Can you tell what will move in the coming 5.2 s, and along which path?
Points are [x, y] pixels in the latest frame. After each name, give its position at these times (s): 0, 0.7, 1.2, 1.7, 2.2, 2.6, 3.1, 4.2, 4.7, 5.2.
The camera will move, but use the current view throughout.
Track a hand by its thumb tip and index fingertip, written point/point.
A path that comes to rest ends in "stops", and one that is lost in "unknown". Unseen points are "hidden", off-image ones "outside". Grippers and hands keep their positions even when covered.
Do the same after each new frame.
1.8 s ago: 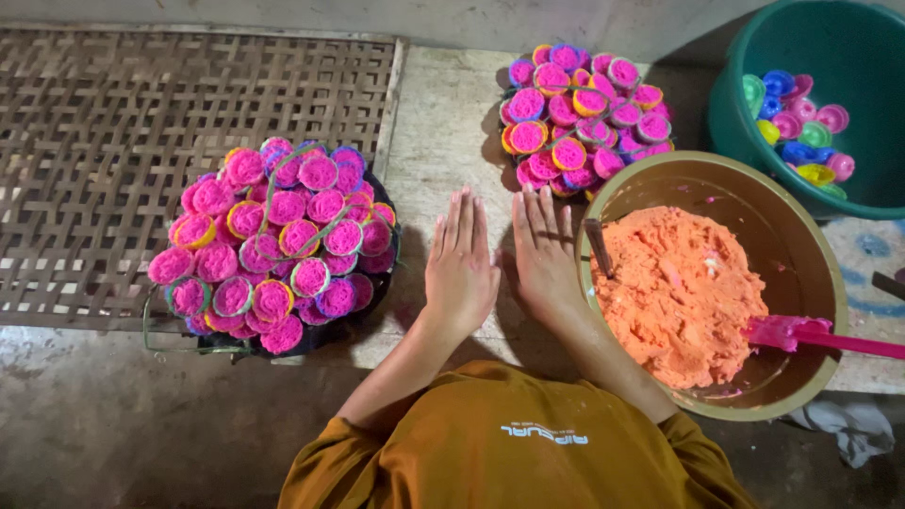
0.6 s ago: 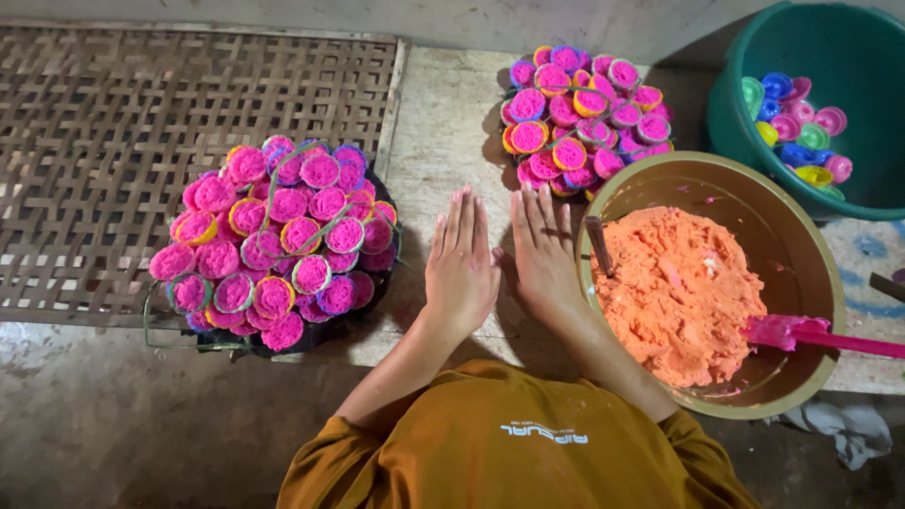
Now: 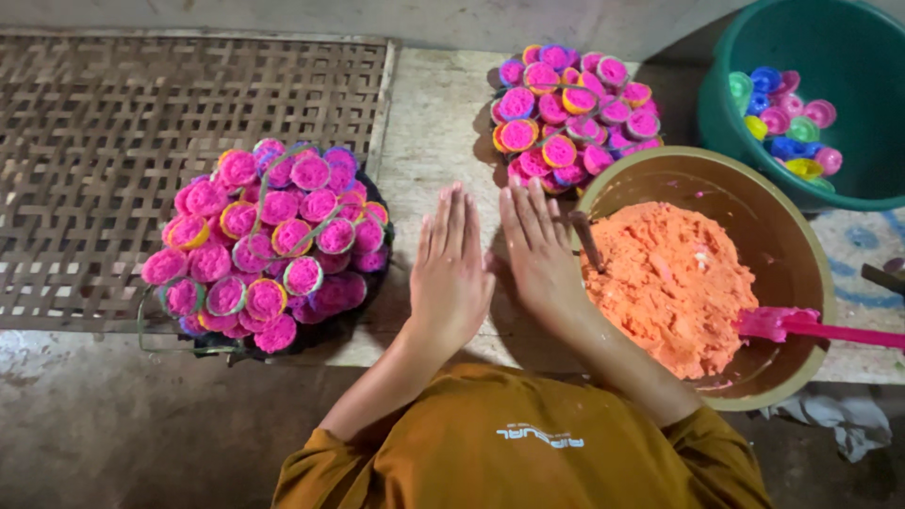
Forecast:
green plastic basin: [809, 103] [850, 64] [794, 42] [648, 62] [559, 134] [463, 158] stops
round black woven tray: [269, 263] [269, 263] [269, 263] [269, 263] [360, 309] [361, 312] [336, 311] [298, 252] [252, 235] [188, 268]
pile of colorful filled molds: [269, 243] [269, 243] [269, 243] [269, 243] [356, 287] [355, 291] [336, 290] [184, 237] [25, 246] [71, 242]
left hand: [490, 262]/[469, 198] [469, 365]/[440, 329] [326, 385]/[296, 382] [324, 354]/[327, 349] [271, 376]/[275, 376] [280, 383]/[281, 377] [260, 368]/[254, 352] [176, 326]/[196, 296] [144, 310]/[198, 285] [245, 296]/[271, 292]
right hand: [489, 250]/[507, 184] [834, 176]/[846, 148] [778, 135]/[794, 117] [681, 163]/[708, 146] [575, 226]/[567, 221] [518, 256]/[508, 237] [432, 277]/[424, 271] [397, 222]/[404, 185] [354, 197]/[360, 133] [376, 276]/[383, 203]

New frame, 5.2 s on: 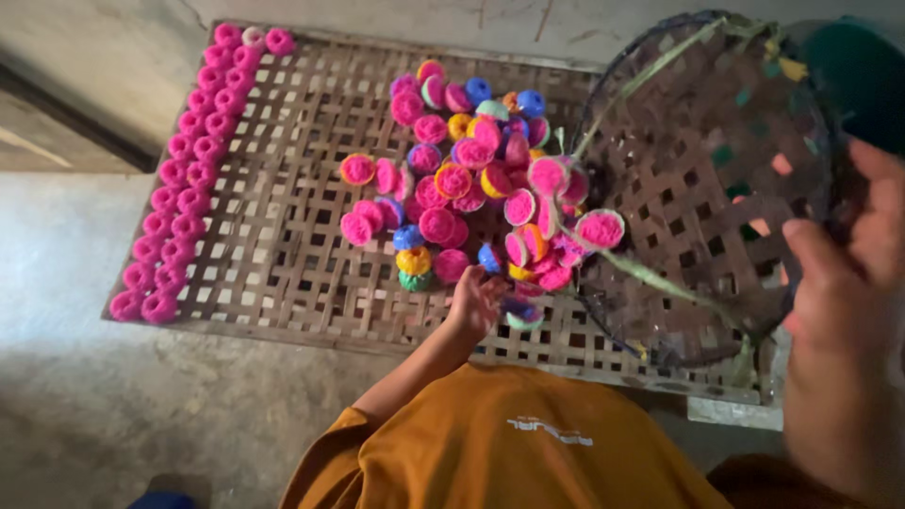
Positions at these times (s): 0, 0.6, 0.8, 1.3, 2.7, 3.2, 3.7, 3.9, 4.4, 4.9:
round black woven tray: [703, 191] outside outside outside [854, 362] stops
mint green mold: hidden hidden hidden hidden [634, 283] [716, 239] hidden hidden hidden hidden
stack of nested colorful molds: hidden hidden hidden [490, 199] [528, 266] [553, 261] [553, 253] [549, 263] [560, 243] [551, 284]
left hand: [474, 267]/[488, 267] [475, 245]/[495, 246] [477, 247]/[474, 234] [498, 209]/[484, 181] [537, 283]/[532, 246] [544, 262]/[557, 235] [550, 266]/[563, 239] [550, 279]/[558, 249] [559, 257]/[562, 215] [551, 287]/[560, 269]
right hand: [789, 225]/[832, 155] outside outside outside [597, 307]/[624, 284] [675, 264]/[740, 250] [567, 283]/[569, 268] [592, 272]/[595, 268] [629, 263]/[619, 254] [553, 302]/[564, 284]

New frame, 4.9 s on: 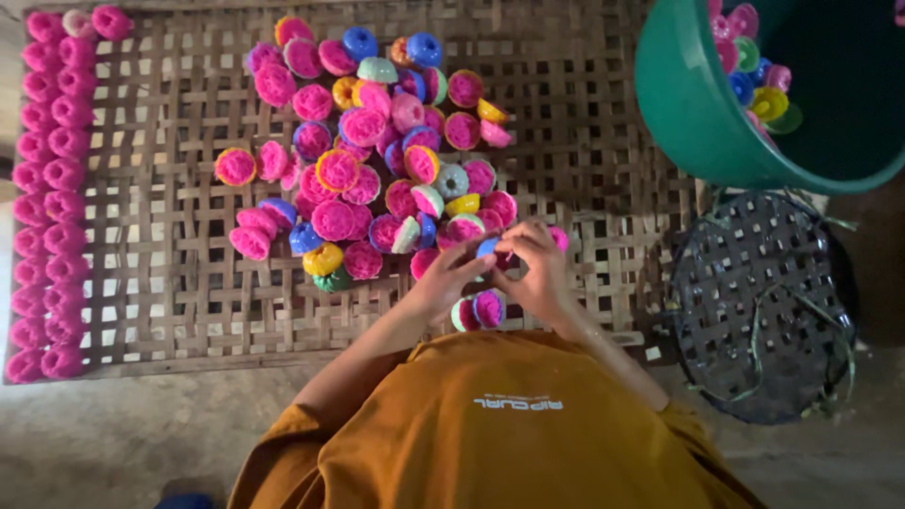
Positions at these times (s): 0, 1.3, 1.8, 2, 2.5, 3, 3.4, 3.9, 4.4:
stack of nested colorful molds: [489, 250] hidden [455, 195] [469, 232] [444, 220] [478, 234] [472, 237] [470, 234] [464, 196]
light pink mold: hidden [527, 223] [528, 221] [530, 224] [574, 219] hidden hidden hidden hidden
left hand: [490, 254]/[498, 232] [463, 174]/[463, 151] [479, 211]/[455, 170] [479, 244]/[476, 207] [452, 219]/[445, 185] [465, 231]/[481, 208] [468, 230]/[474, 211] [474, 227]/[482, 210] [482, 211]/[467, 176]
right hand: [494, 269]/[500, 250] [582, 191]/[605, 162] [525, 239]/[539, 221] [525, 246]/[546, 222] [558, 231]/[581, 219] [551, 212]/[553, 192] [511, 236]/[513, 221] [492, 248]/[491, 230] [546, 189]/[539, 153]

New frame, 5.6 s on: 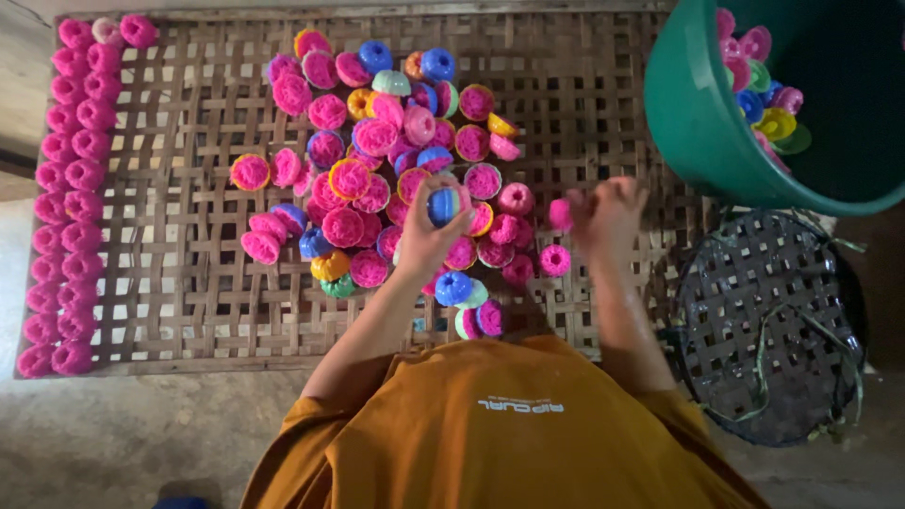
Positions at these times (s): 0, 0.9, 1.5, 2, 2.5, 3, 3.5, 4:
stack of nested colorful molds: [448, 206] [473, 230] [434, 198] [459, 227] [454, 227] [445, 222] [430, 212] [449, 199]
light pink mold: [516, 198] [494, 233] hidden hidden hidden hidden hidden hidden
left hand: [472, 216]/[455, 190] [476, 227]/[489, 212] [458, 205]/[432, 181] [449, 225]/[464, 213] [462, 230]/[453, 210] [452, 216]/[459, 204] [457, 228]/[429, 194] [467, 225]/[445, 183]
right hand: [567, 200]/[584, 202] [500, 254]/[501, 230] [502, 219]/[511, 196] [478, 239]/[474, 197] [498, 224]/[499, 212] [479, 245]/[473, 226] [520, 176]/[515, 170] [494, 193]/[508, 147]

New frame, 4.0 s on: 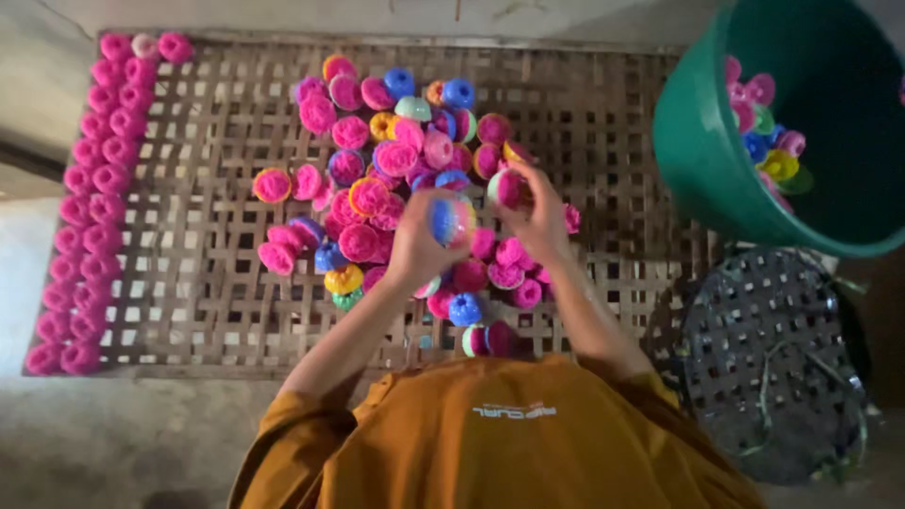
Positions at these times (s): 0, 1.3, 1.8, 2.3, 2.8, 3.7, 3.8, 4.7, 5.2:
stack of nested colorful molds: [451, 222] [436, 226] [462, 239] [466, 238] [459, 238] [478, 243] [482, 248] [424, 212] [420, 218]
yellow mold: [516, 153] [498, 173] [482, 218] [505, 241] [533, 247] [510, 252] hidden hidden hidden
left hand: [468, 247]/[448, 206] [450, 239]/[409, 201] [465, 246]/[457, 225] [471, 244]/[459, 224] [475, 246]/[448, 220] [487, 249]/[470, 226] [492, 256]/[472, 226] [436, 224]/[396, 190] [424, 224]/[395, 205]
right hand: [494, 219]/[508, 176] [490, 196]/[503, 164] [470, 259]/[468, 215] [495, 265]/[490, 253] [508, 252]/[508, 239] [491, 270]/[509, 207] [480, 281]/[491, 208] [516, 211]/[517, 194] [462, 195]/[467, 149]

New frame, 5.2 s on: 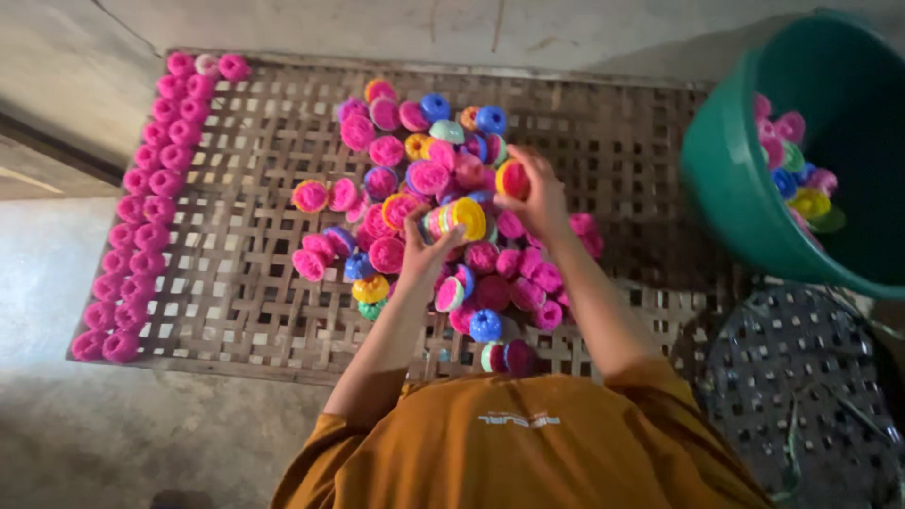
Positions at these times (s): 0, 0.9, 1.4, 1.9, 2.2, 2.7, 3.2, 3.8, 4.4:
stack of nested colorful molds: [455, 221] [476, 230] [741, 190] hidden hidden hidden hidden hidden hidden
blue mold: hidden hidden hidden [456, 305] [447, 321] [443, 311] [434, 321] [354, 307] [280, 295]
mint green mold: hidden hidden hidden hidden [465, 303] [472, 309] [448, 306] [281, 302] [310, 284]
left hand: [459, 227]/[431, 206] [488, 244]/[453, 207] [562, 297]/[549, 200] [471, 322]/[470, 298] [452, 304]/[464, 284] [459, 311]/[471, 289] [447, 309]/[454, 293] [270, 284]/[288, 269] [252, 262]/[287, 251]
right hand: [499, 200]/[509, 156] [564, 239]/[570, 216] [768, 220]/[780, 182] [545, 296]/[539, 290] [477, 310]/[475, 291] [493, 308]/[497, 300] [451, 330]/[446, 308] [284, 311]/[270, 273] [283, 294]/[290, 282]

